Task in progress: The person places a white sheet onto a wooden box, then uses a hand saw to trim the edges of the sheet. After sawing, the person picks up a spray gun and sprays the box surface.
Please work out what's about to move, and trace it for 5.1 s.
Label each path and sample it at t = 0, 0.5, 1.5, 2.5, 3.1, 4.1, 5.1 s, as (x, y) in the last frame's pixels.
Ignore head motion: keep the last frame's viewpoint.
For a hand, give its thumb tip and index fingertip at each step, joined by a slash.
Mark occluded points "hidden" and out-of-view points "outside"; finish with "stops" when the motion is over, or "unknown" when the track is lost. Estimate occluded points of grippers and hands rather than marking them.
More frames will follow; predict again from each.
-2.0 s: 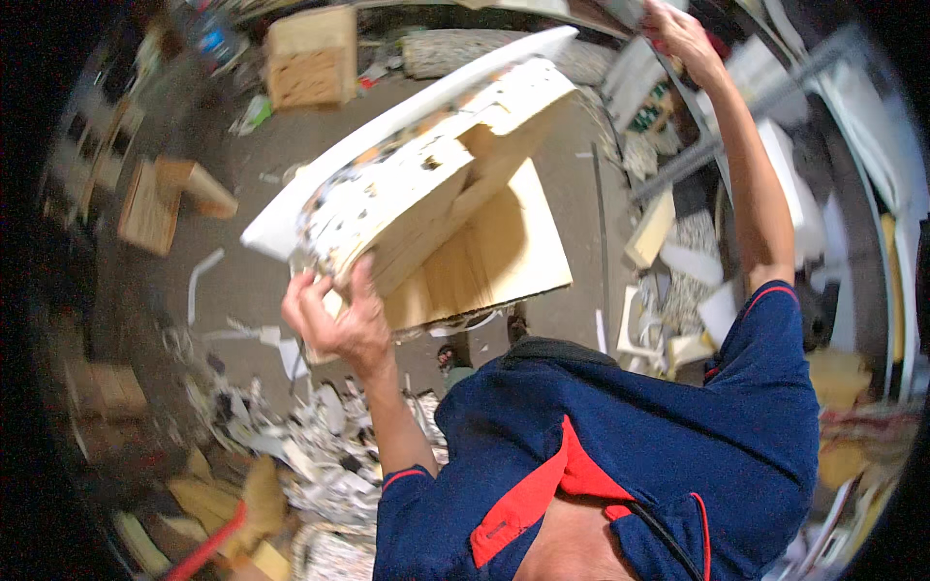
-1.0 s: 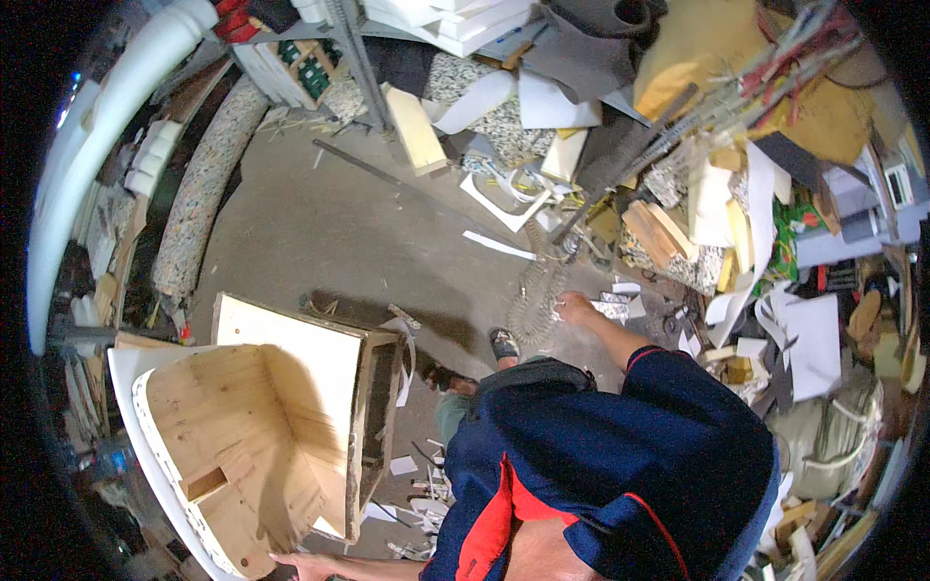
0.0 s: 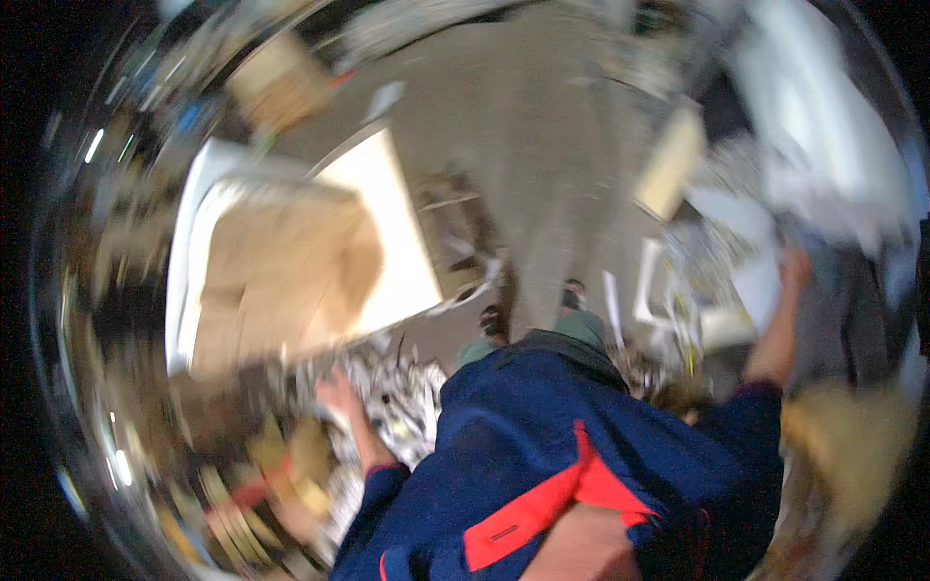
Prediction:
white foam sheet: (189, 218) (189, 218) (189, 218) (230, 231) (230, 236) (222, 255) (223, 257)
long saw knife with wooden handle: hidden hidden (220, 332) (214, 329) (218, 313) (239, 290) (246, 275)
thin coiled air hose: (700, 273) (678, 264) hidden hidden hidden hidden hidden
left hand: (334, 366)/(319, 378) (303, 377)/(301, 384) (187, 395)/(182, 394) (190, 363)/(185, 362) (187, 364)/(185, 363) (186, 372)/(186, 370) (187, 377)/(188, 375)
right hand: (780, 242)/(788, 249) (790, 237)/(790, 250) (237, 322)/(203, 321) (225, 319)/(203, 312) (231, 311)/(209, 296) (264, 294)/(245, 271) (271, 283)/(252, 255)

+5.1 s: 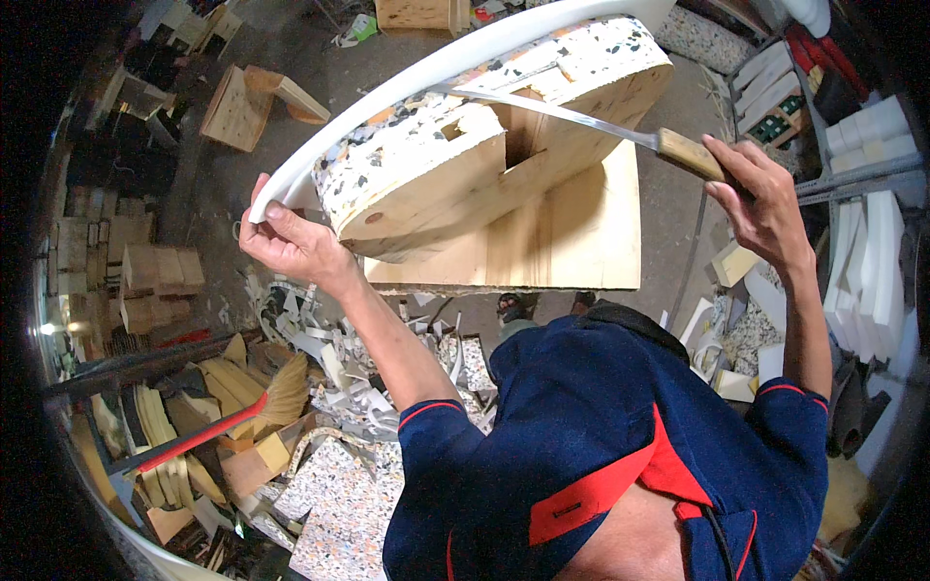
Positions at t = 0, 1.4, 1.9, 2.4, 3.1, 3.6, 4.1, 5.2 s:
white foam sheet: (429, 70) (466, 56) (468, 53) (480, 44) (481, 43) (479, 50) (517, 35) (648, 7)
long saw knife with wooden handle: (596, 123) (644, 102) (671, 98) (691, 95) (718, 106) (702, 93) (698, 99) (653, 142)
left hand: (268, 205)/(259, 203) (264, 209)/(256, 207) (259, 213)/(253, 211) (257, 215)/(248, 214) (252, 226)/(242, 221) (591, 11)/outside (584, 11)/(574, 0) (568, 6)/(549, 1)
right hand: (716, 184)/(710, 138) (744, 163)/(739, 117) (760, 159)/(758, 118) (769, 162)/(772, 123) (786, 182)/(793, 148) (769, 160)/(772, 125) (762, 169)/(764, 134) (707, 209)/(704, 181)

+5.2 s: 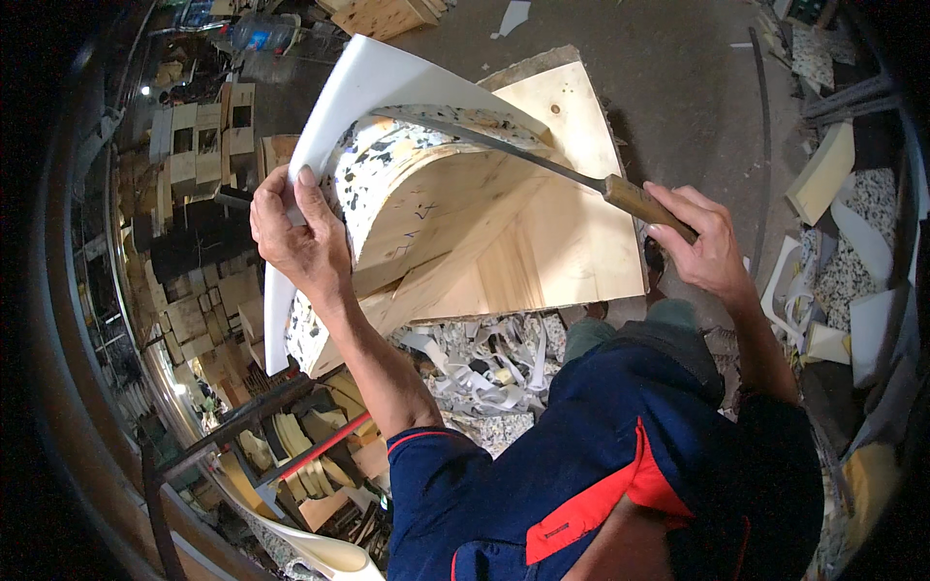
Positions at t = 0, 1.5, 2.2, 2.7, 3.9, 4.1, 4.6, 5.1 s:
white foam sheet: (341, 102) (329, 101) (317, 103) (309, 109) (288, 121) (284, 125) (288, 121) (299, 111)
long saw knife with wooden handle: (552, 166) (548, 180) (558, 177) (567, 180) (560, 175) (552, 168) (561, 172) (579, 178)
left hand: (304, 171)/(295, 173) (283, 187)/(272, 189) (274, 189)/(258, 189) (265, 197)/(251, 198) (247, 208)/(235, 208) (243, 208)/(232, 210) (250, 205)/(237, 206) (260, 198)/(248, 199)
right hand: (661, 228)/(651, 185) (621, 230)/(615, 203) (613, 220)/(611, 196) (619, 222)/(618, 202) (617, 220)/(614, 201) (606, 213)/(605, 194) (614, 220)/(613, 207) (622, 222)/(622, 213)

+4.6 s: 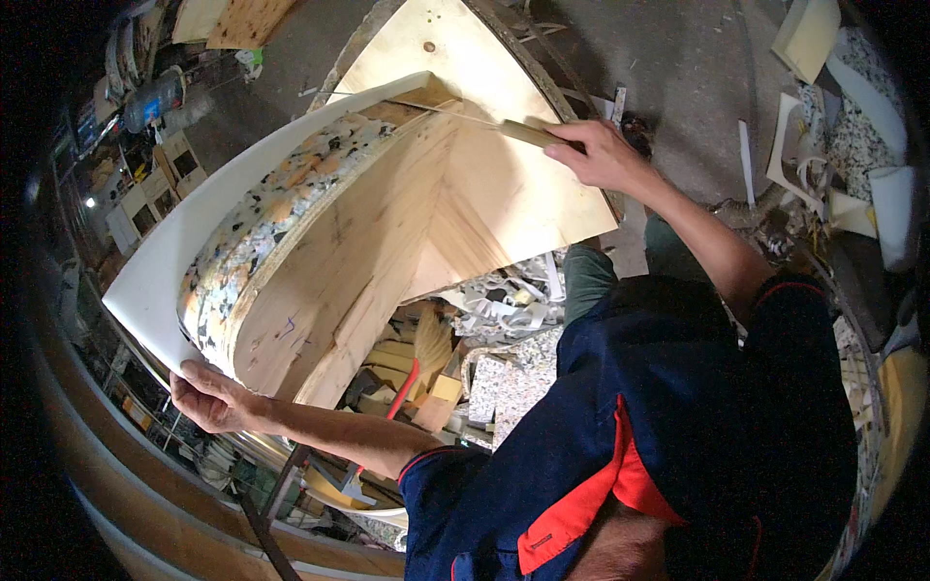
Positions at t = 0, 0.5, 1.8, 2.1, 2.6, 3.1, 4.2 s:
L-shaped wooden box frame padded with speckled foam: (381, 232) (381, 232) (372, 237) (372, 216) (341, 288) (355, 239) (380, 246)
white foam sheet: (160, 269) (158, 263) (222, 257) (240, 262) (183, 357) (236, 287) (224, 429)
long saw knife with wooden handle: (468, 118) (494, 115) (491, 39) (518, 10) (421, 54) hidden (417, 438)
left hand: (180, 368)/(176, 367) (181, 366)/(177, 363) (309, 425)/(299, 443) (309, 409)/(301, 419) (323, 423)/(322, 402) (383, 284)/(387, 256) (237, 433)/(224, 418)
right hand: (554, 153)/(550, 132) (566, 151)/(564, 136) (492, 88)/(498, 91) (500, 59)/(505, 60) (405, 138)/(413, 121) (256, 480)/(224, 414) (638, 580)/outside

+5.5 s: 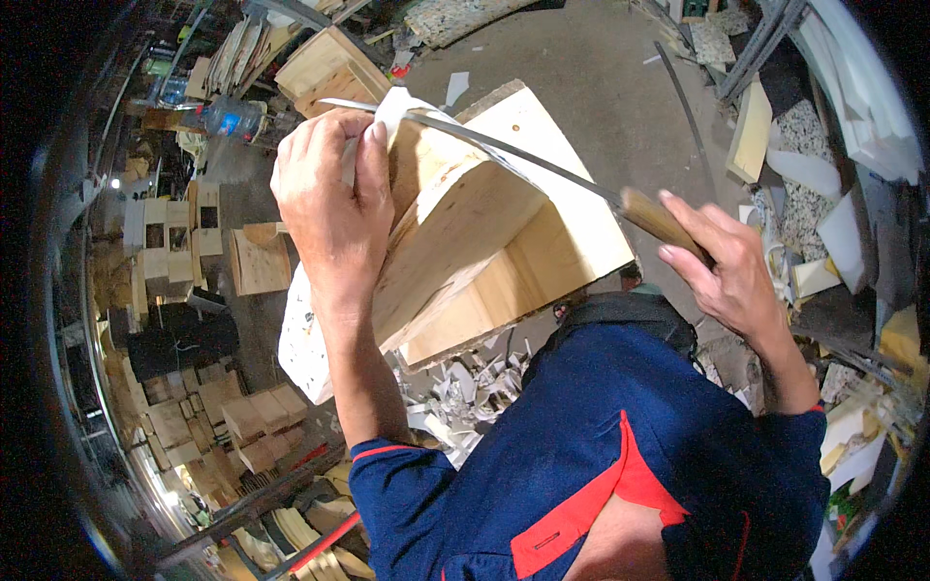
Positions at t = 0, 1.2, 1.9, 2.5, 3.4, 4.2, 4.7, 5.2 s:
L-shaped wooden box frame padded with speckled foam: (465, 240) (465, 240) (465, 240) (433, 248) (424, 250) (427, 257) (427, 254) (436, 253)
white foam sheet: (400, 105) (371, 133) (310, 224) (292, 286) (285, 315) (295, 320) (297, 331) (302, 327)
long saw knife with wooden handle: (552, 168) (513, 178) (545, 77) (459, 7) (243, 280) (277, 306) (276, 305) (286, 295)
long white foam offcut strip: hidden hidden (280, 257) (356, 405) hidden hidden hidden hidden
left hand: (373, 130)/(363, 129) (341, 153)/(334, 151) (162, 222)/(168, 216) (331, 477)/(330, 490) (385, 329)/(339, 320) (390, 333)/(353, 333) (396, 341)/(360, 341) (394, 341)/(366, 342)
right hand: (665, 254)/(663, 197) (615, 258)/(612, 211) (542, 166)/(552, 134) (491, 116)/(513, 94) (295, 278)/(277, 228) (320, 286)/(292, 253) (328, 320)/(302, 250) (335, 289)/(300, 239)

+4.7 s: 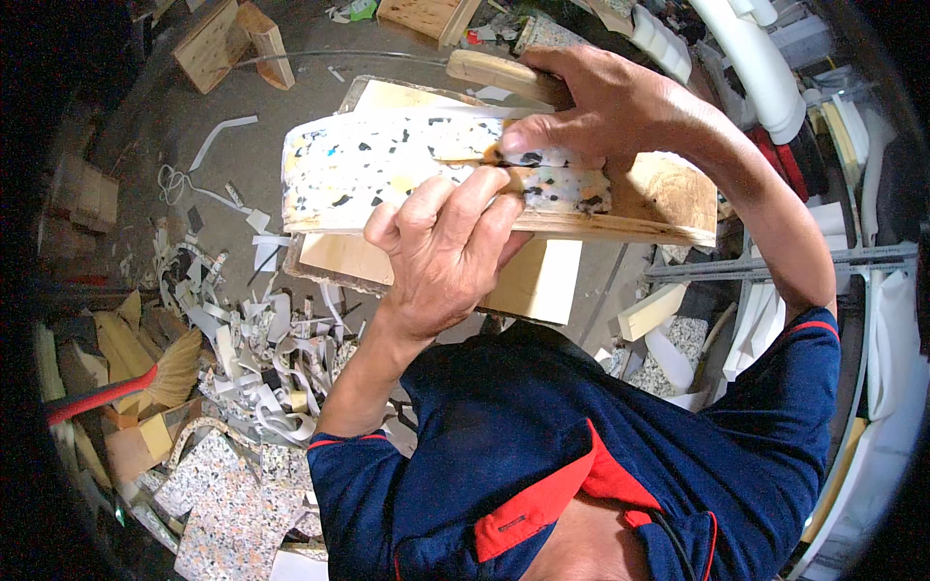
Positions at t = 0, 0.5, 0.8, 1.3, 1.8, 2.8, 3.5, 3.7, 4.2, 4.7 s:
L-shaped wooden box frame padded with speckled foam: (472, 186) (478, 192) (477, 190) (476, 207) (484, 211) (490, 216) (492, 186) (486, 185) (473, 199) (483, 210)
white foam sheet: (458, 110) (463, 115) (462, 113) (466, 140) (520, 132) (576, 165) (564, 94) (523, 88) (527, 110) (539, 148)
long saw knife with wooden handle: (429, 60) (435, 67) (434, 65) (445, 107) (512, 66) (750, 196) (741, 204) (738, 176) (733, 176) (762, 213)
left hand: (521, 237)/(512, 203) (525, 235)/(522, 211) (522, 243)/(518, 206) (516, 260)/(513, 226) (492, 268)/(481, 183) (521, 274)/(552, 201) (559, 229)/(584, 179) (534, 221)/(512, 168) (325, 240)/(364, 247) (341, 239)/(371, 216)
right hand: (512, 150)/(527, 75) (523, 135)/(537, 69) (518, 134)/(529, 57) (525, 189)/(539, 60) (564, 180)/(594, 68) (723, 248)/(745, 206) (715, 237)/(715, 220) (716, 214)/(718, 203) (709, 207)/(707, 197) (732, 240)/(725, 237)

